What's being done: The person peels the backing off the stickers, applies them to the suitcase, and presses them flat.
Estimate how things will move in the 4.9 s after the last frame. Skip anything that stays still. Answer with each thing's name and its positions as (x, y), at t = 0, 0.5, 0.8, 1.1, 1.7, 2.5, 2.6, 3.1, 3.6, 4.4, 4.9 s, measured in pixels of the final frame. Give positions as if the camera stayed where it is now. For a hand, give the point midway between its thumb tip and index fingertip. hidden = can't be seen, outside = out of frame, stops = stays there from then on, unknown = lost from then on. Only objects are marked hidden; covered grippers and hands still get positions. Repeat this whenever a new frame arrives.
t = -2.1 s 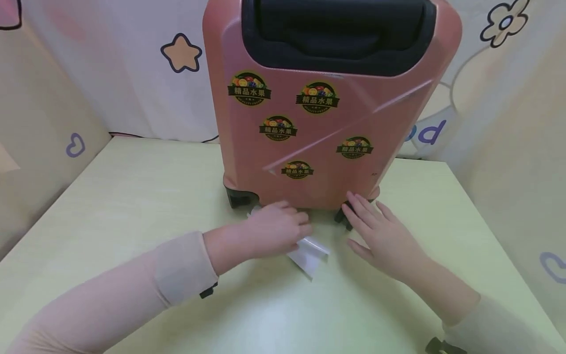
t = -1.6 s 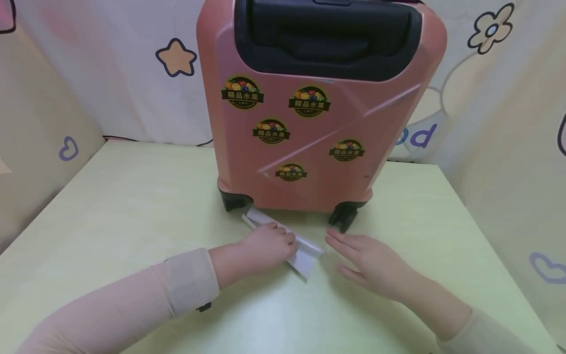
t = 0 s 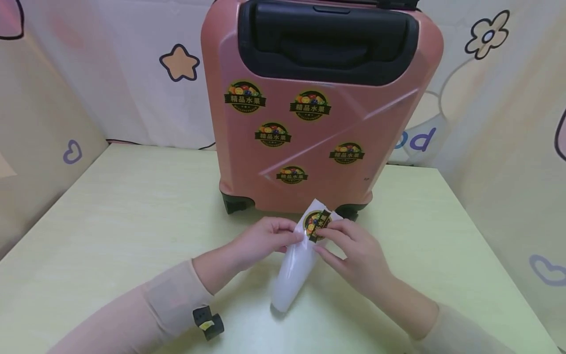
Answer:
white sticker backing sheet: (301, 256) (296, 259) (303, 266) (297, 267) (278, 263) stops
round fruit label sticker: (317, 225) (312, 230) (316, 229) (320, 233) (323, 242) (319, 221) (324, 213) (327, 213) (327, 208) (336, 193) (335, 185)
left hand: (307, 233) (316, 238) (314, 238) (309, 239) (289, 239) (323, 225) (323, 225) (317, 219) (311, 206) (323, 199) (318, 198)
right hand: (317, 237) (318, 236) (318, 237) (320, 241) (335, 234) (328, 226) (326, 226) (330, 214) (346, 209) (350, 199) (350, 191)

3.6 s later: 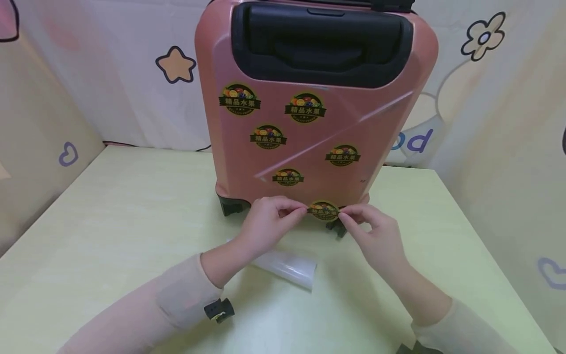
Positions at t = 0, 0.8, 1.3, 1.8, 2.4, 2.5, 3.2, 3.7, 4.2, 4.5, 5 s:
round fruit label sticker: (324, 210) (332, 195) (332, 187) (333, 185) stops
left hand: (307, 208) (319, 201) (314, 200) (314, 197) (316, 194) (317, 193) (322, 195) (325, 196) (327, 192) (329, 190) (326, 116)
right hand: (342, 211) (347, 201) (346, 192) stops

